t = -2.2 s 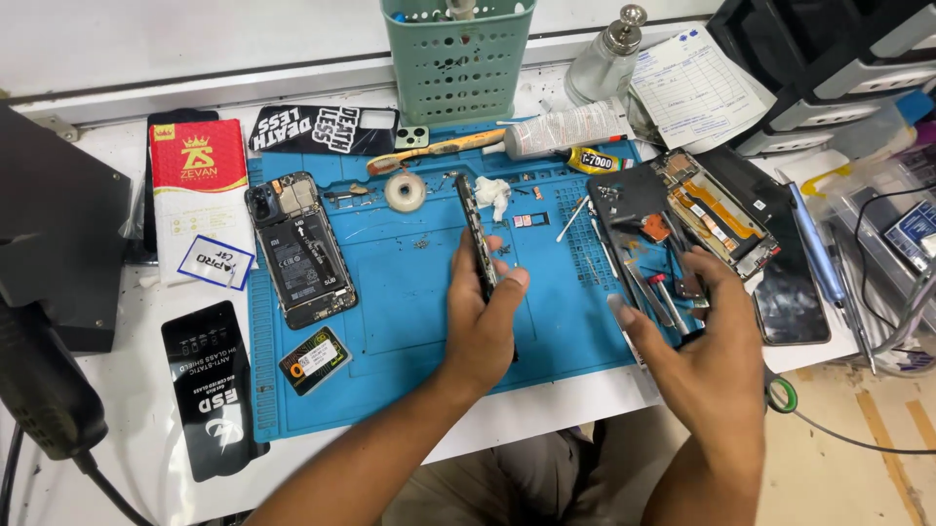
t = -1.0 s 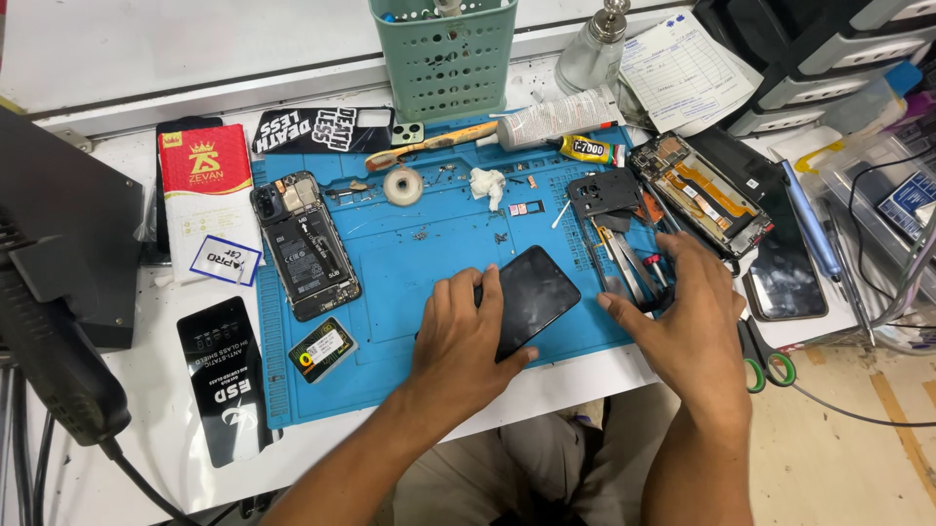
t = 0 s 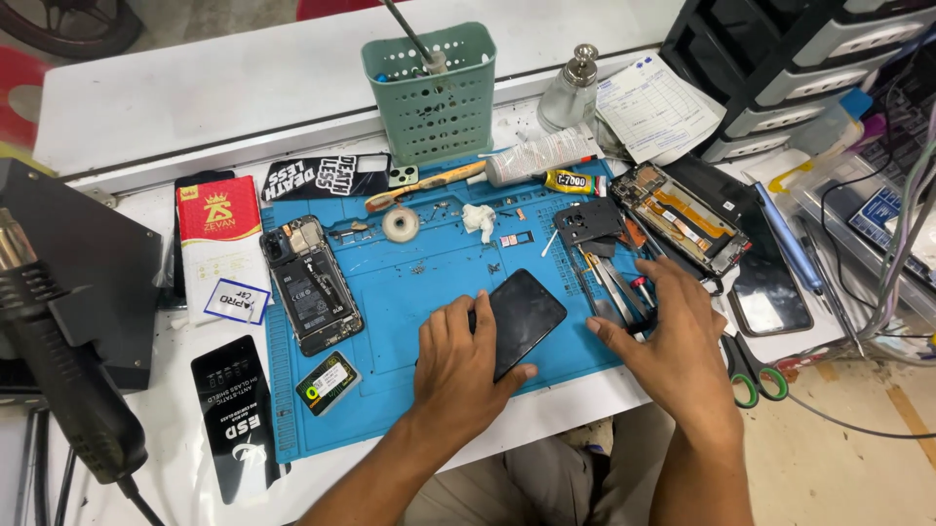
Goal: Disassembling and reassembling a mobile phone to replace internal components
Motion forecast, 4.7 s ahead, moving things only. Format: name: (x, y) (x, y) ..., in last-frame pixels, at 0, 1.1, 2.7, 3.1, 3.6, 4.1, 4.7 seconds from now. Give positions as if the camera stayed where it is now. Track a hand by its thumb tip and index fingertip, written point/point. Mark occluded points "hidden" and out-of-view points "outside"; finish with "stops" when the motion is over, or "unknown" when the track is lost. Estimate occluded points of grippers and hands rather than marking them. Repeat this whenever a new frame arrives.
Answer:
roll of green tape: hidden hidden outside (558, 179) (564, 313) (549, 312) (563, 329)
scissors with black and green handles: (737, 348) (737, 348) (737, 348) (737, 348) (737, 348) (730, 344) (763, 413)
left hand: (540, 367)/(485, 296) (512, 332)/(504, 337) (525, 385)/(493, 290) (491, 345)/(442, 274) (619, 367)/(586, 278) (592, 351)/(576, 296) (601, 373)/(574, 295)
right hand: (593, 328)/(637, 268) (610, 324)/(660, 265) outside (632, 192)/(623, 172) (569, 372)/(580, 347) (737, 382)/(756, 385) (794, 472)/(784, 435)

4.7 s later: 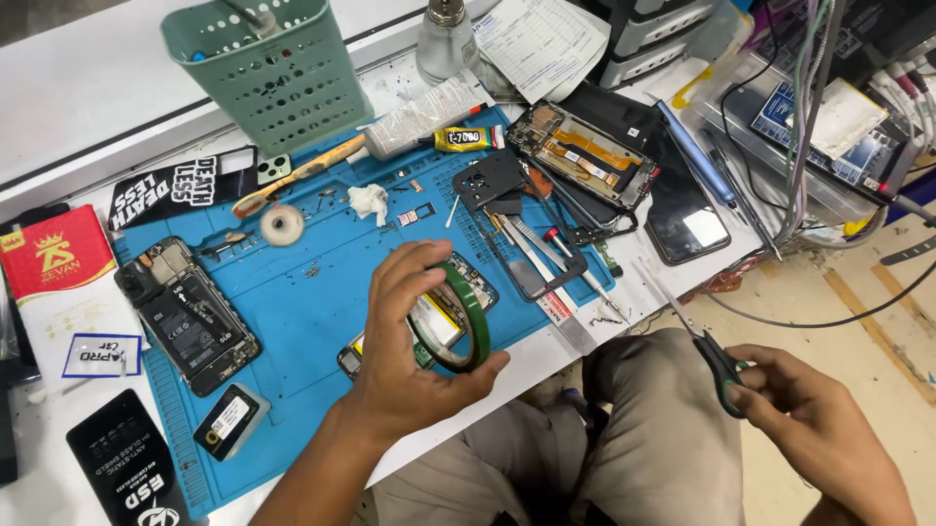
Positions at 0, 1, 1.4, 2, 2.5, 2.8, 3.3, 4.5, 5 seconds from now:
roll of green tape: (448, 317) (478, 330) (483, 332) (482, 343) (480, 353) (481, 349) (483, 352) (459, 341) (470, 353)
scissors with black and green handles: (699, 339) (575, 259) (559, 257) (609, 267) (594, 306) (600, 297) (618, 310) (580, 377) (591, 379)
left hand: (504, 354)/(447, 279) (516, 361)/(509, 333) (504, 353)/(523, 338) (522, 364)/(508, 327) (528, 395)/(515, 318) (517, 394)/(512, 338) (513, 383)/(511, 342) (497, 369)/(497, 324) (510, 395)/(498, 297)
right hand: (733, 392)/(721, 357) (532, 341)/(550, 289) (528, 336)/(548, 287) (551, 342)/(573, 288) (533, 355)/(564, 296) (529, 345)/(558, 295) (537, 362)/(563, 318) (605, 431)/(591, 361) (637, 428)/(598, 360)

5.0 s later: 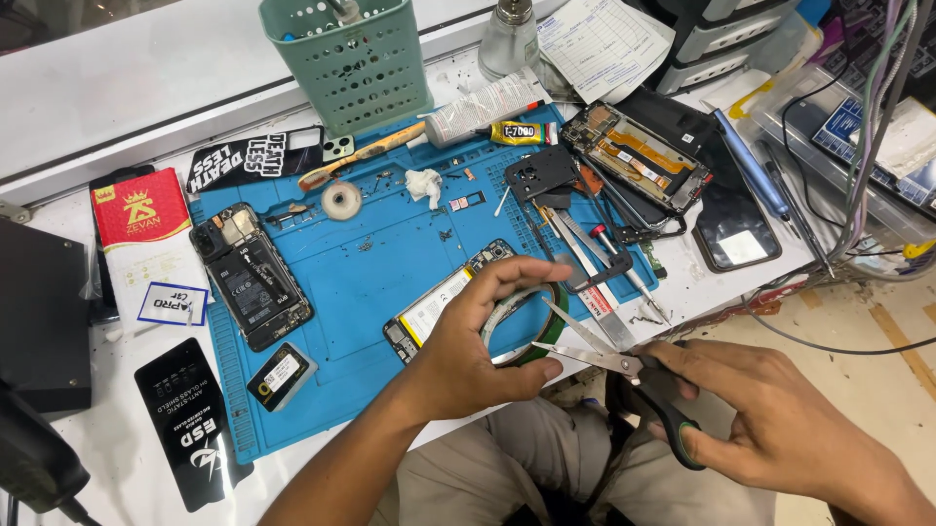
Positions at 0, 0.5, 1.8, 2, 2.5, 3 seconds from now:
roll of green tape: (524, 323) (526, 334) (526, 334) (526, 334) (524, 334) (508, 311)
scissors with black and green handles: (632, 368) (633, 367) (627, 370) (627, 369) (627, 367) (737, 302)
left hand: (559, 366)/(554, 273) (558, 380)/(556, 272) (558, 377)/(558, 274) (558, 377)/(557, 274) (555, 378)/(556, 272) (541, 347)/(529, 255)
right hand: (675, 421)/(640, 351) (684, 417)/(646, 347) (677, 417)/(644, 356) (677, 416)/(645, 356) (675, 411)/(646, 357) (715, 369)/(726, 314)

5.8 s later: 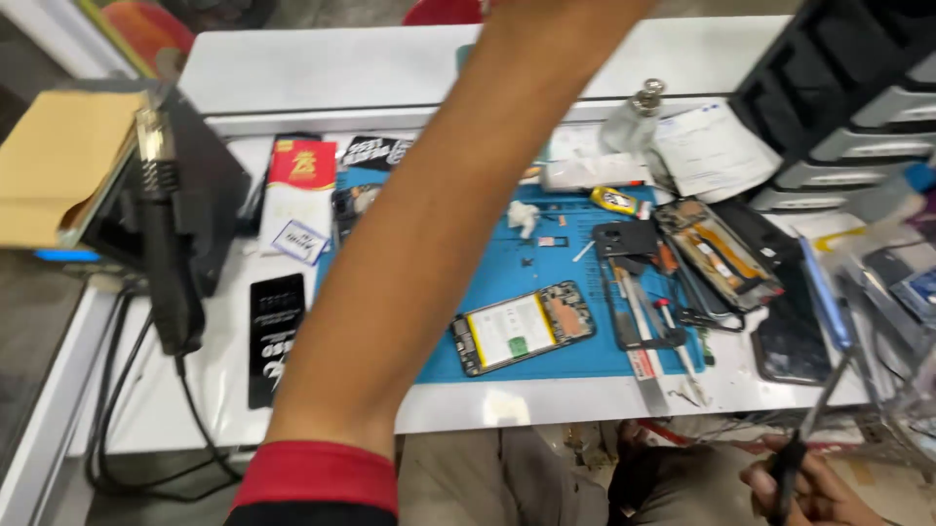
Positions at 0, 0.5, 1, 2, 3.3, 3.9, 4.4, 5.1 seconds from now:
scissors with black and green handles: (801, 435) (804, 447) (754, 444) (739, 415) (739, 403) stops
right hand: (755, 481)/(766, 443) (760, 481)/(770, 452) (747, 501)/(764, 459) (747, 479)/(765, 493) (663, 402)/(658, 384) (670, 396)/(664, 392) (650, 400)/(645, 395) (635, 376)/(628, 379)

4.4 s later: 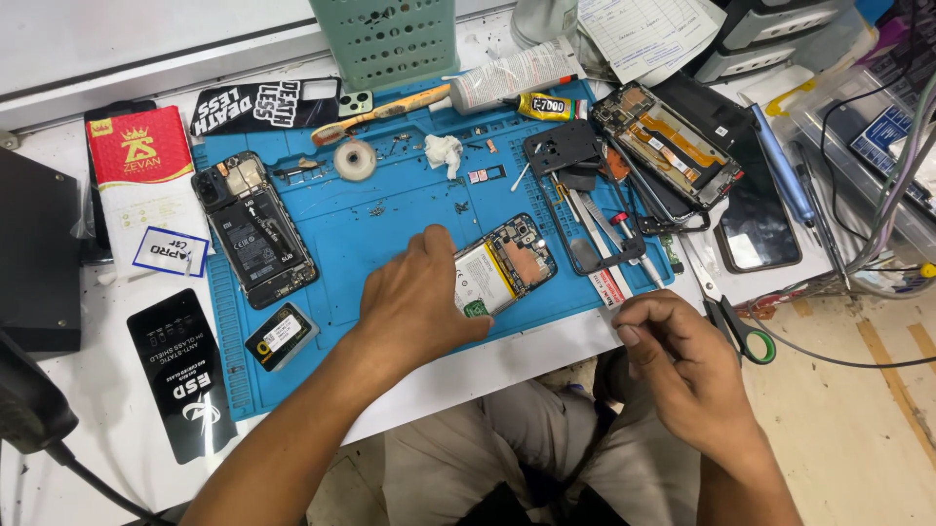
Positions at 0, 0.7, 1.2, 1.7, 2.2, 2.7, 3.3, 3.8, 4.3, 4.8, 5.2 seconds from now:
opened smartphone with white and yellow battery: (480, 278) (480, 270) (449, 224) (481, 240) (479, 257) (479, 255) (481, 258) (488, 264) stops
left hand: (487, 328)/(445, 263) (476, 277)/(466, 266) (451, 256)/(484, 210) (484, 309)/(496, 242) (487, 312)/(477, 235) (491, 309)/(476, 236) (496, 316)/(468, 238) (497, 334)/(484, 255) (498, 330)/(481, 246) (500, 335)/(492, 263) (497, 334)/(493, 269)
right hand: (628, 331)/(622, 325) (609, 312)/(601, 315) (546, 277)/(538, 277) (506, 277)/(502, 267) (506, 275)/(503, 262) (504, 270)/(499, 260) (504, 281)/(509, 263) (522, 297)/(527, 280) (520, 301)/(527, 290) stops

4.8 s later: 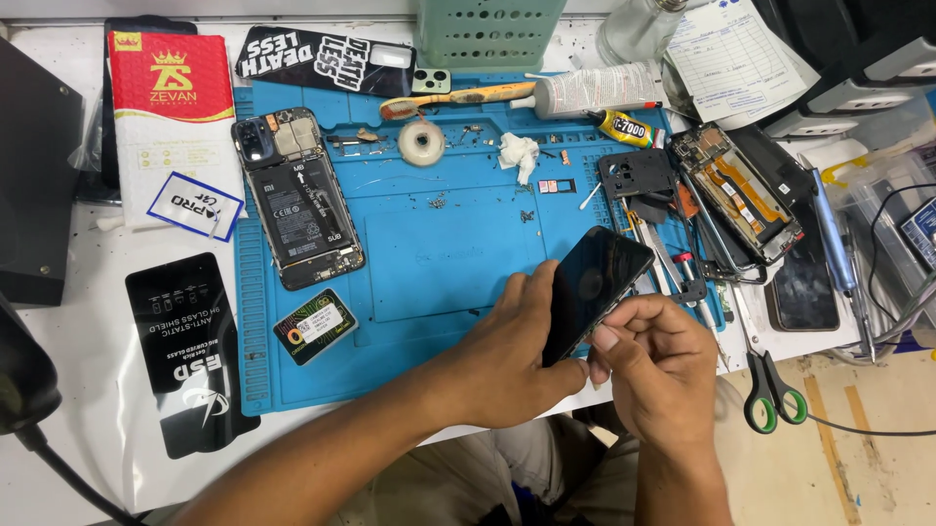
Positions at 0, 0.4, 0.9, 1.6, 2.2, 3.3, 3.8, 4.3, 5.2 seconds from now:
opened smartphone with white and yellow battery: (588, 295) (587, 296) (587, 295) (588, 294) (591, 295) (519, 287) (518, 292) (526, 296) (524, 302)
black phone mid-frame: (649, 224) (649, 224) (649, 224) (649, 224) (649, 224) (683, 218) (615, 267) (588, 272) (546, 269)
left hand: (585, 370)/(567, 286) (581, 368)/(569, 292) (586, 365)/(563, 271) (593, 364)/(567, 277) (584, 364)/(573, 286) (492, 237)/(560, 241) (483, 248)/(554, 242) (494, 257)/(556, 247) (505, 263)/(571, 246)
right hand: (600, 331)/(608, 328) (598, 330)/(607, 328) (604, 330)/(608, 323) (598, 328)/(604, 322) (595, 327)/(603, 324) (663, 278)/(703, 223) (658, 303)/(613, 235) (605, 327)/(592, 252) (559, 323)/(550, 248)

